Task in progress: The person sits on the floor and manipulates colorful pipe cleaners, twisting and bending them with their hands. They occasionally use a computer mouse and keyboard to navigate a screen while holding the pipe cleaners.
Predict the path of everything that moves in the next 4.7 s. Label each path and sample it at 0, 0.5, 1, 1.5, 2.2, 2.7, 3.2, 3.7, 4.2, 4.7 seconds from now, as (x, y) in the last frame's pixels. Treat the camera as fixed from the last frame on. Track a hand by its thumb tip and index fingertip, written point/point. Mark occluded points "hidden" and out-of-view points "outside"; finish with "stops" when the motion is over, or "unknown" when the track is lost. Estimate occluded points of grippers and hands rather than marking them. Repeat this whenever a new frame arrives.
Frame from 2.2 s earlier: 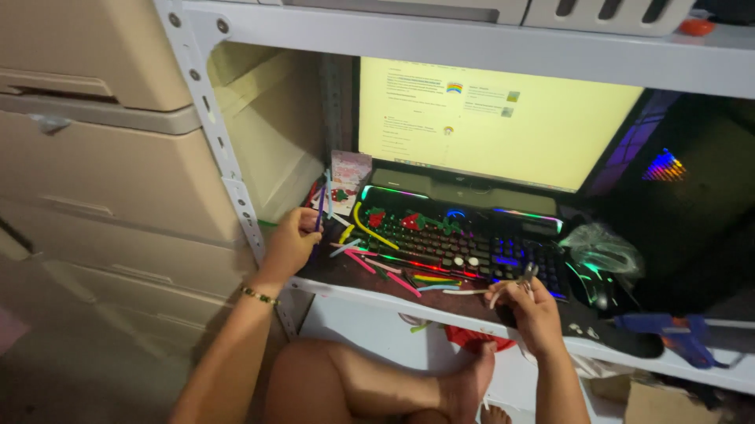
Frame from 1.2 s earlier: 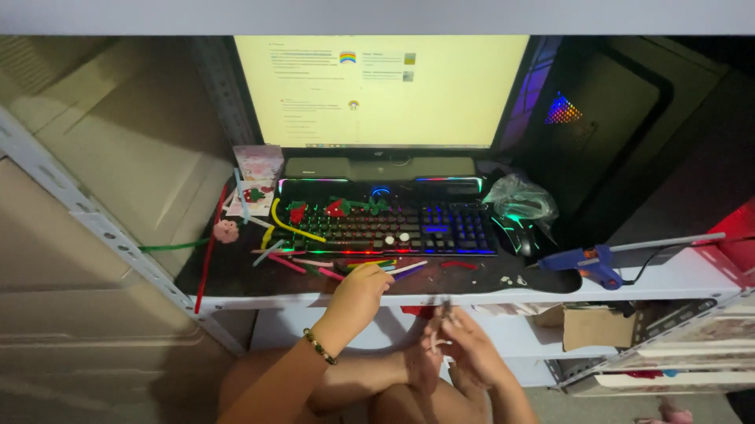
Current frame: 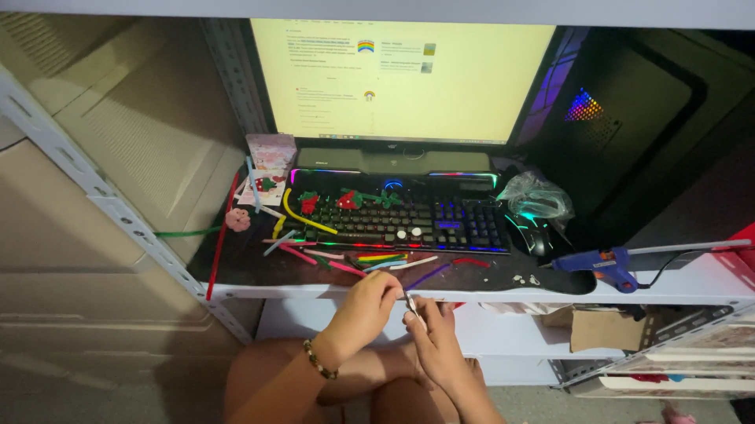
small pliers with pale pink handles: (413, 310) (402, 304) (398, 300) (396, 297) (397, 296) (397, 288) (398, 289) (394, 296) (409, 308) (403, 326)
purple pipe cleaner: (426, 277) (421, 275) (413, 276) (415, 275) (417, 275) (407, 276) stops
left hand: (396, 293)/(396, 292) (392, 293)/(392, 292) (387, 290)/(389, 291) (385, 289)/(386, 289) (386, 289)/(389, 286) (387, 282)/(388, 283) (296, 236)/(299, 230) (372, 276)/(375, 270) (405, 280)/(399, 277) (403, 274)/(401, 266)
right hand: (409, 319)/(407, 304) (402, 314)/(402, 309) (401, 309)/(402, 316) (399, 306)/(402, 301) (400, 304)/(398, 303) (401, 296)/(400, 306) (404, 291)/(400, 313) (403, 304)/(399, 312) (403, 310)/(405, 321) (419, 329)/(411, 339)

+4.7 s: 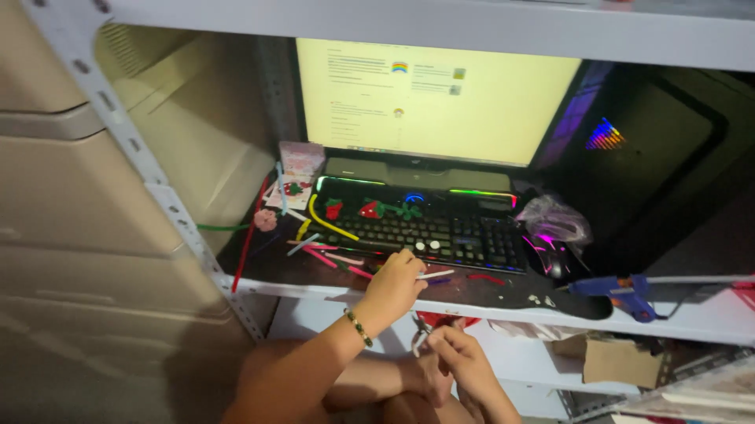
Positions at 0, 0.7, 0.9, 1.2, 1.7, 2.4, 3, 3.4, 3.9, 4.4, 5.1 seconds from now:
small pliers with pale pink handles: (421, 333) (297, 283) (267, 267) (269, 257) stops
purple pipe cleaner: (439, 281) (439, 281) (439, 281) (439, 281) (439, 281) (414, 283) (416, 281) (418, 283) (415, 283) (407, 282) (392, 284)
white pipe cleaner: (438, 274) (438, 274) (438, 274) (438, 274) (438, 274) (416, 281) (418, 281) (420, 281) (417, 283) (408, 282) (402, 281)
left hand: (422, 285)/(421, 276) (289, 302)/(290, 299) (265, 281)/(267, 281) (252, 252)/(250, 256) (392, 275)/(395, 270) (397, 277)/(406, 275) (399, 281)/(402, 278) (413, 290)/(406, 275) (404, 294)/(399, 269) (387, 291)/(387, 268) (353, 272)/(357, 273)
right hand: (434, 340)/(426, 349) (394, 353)/(383, 352) (395, 358)/(387, 357) (392, 365)/(387, 363) (441, 288)/(440, 271) (429, 289)/(428, 281) (437, 285)/(433, 277) (437, 285)/(435, 275) (441, 285)/(442, 270) (437, 286)/(434, 270) (418, 290)/(419, 278)

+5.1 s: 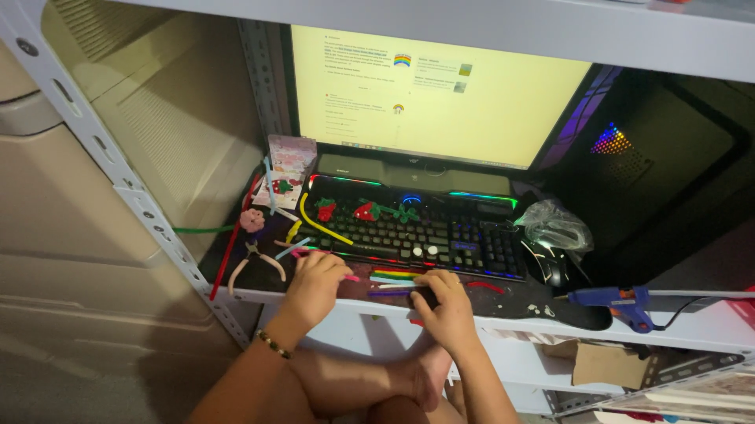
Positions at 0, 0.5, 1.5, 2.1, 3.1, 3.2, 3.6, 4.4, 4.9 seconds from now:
purple pipe cleaner: (389, 293) (398, 293) (399, 294) (396, 291) (395, 291) (397, 293) (400, 295) (400, 301) (403, 311)
hot pink pipe cleaner: (350, 278) (329, 268) (329, 268) (341, 273) (401, 269) stops
short yellow pipe cleaner: (395, 274) (395, 274) (395, 274) (395, 274) (406, 273) (407, 273) (413, 270) (403, 267) (404, 267)
left hand: (347, 276)/(350, 277) (378, 292)/(379, 276) (383, 295)/(383, 280) (329, 272)/(330, 269) (385, 269)/(388, 266) (389, 270)/(393, 267) (393, 274)/(396, 267) (394, 290)/(396, 275) (395, 312)/(394, 289)

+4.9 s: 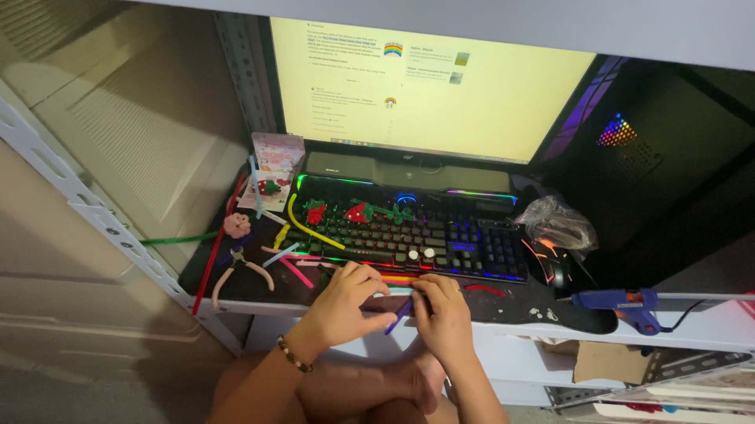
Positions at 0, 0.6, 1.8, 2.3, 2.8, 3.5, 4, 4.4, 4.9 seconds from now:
purple pipe cleaner: (399, 316) (399, 316) (403, 297) (405, 298) (407, 298) (406, 301) (403, 300) (402, 307) (402, 307)
hot pink pipe cleaner: (396, 278) (394, 277) (401, 279) (401, 279) (402, 281) (404, 286) (407, 286) stops
short yellow pipe cleaner: (398, 283) (394, 282) (400, 282) (400, 283) (401, 284) (404, 287) (406, 289) (420, 289) (412, 291)
left hand: (390, 320)/(388, 296) (385, 311)/(389, 304) (390, 299)/(389, 274) (394, 299)/(390, 276) (396, 299)/(393, 274) (398, 304)/(396, 275) (391, 297)/(395, 293) stops
right hand: (415, 297)/(413, 285) (415, 297)/(415, 285) (418, 297)/(413, 278) (417, 295)/(411, 279) (417, 295)/(413, 275) (417, 299)/(410, 279) (418, 299)/(419, 282) (434, 295)/(428, 283) (430, 299)/(424, 288)

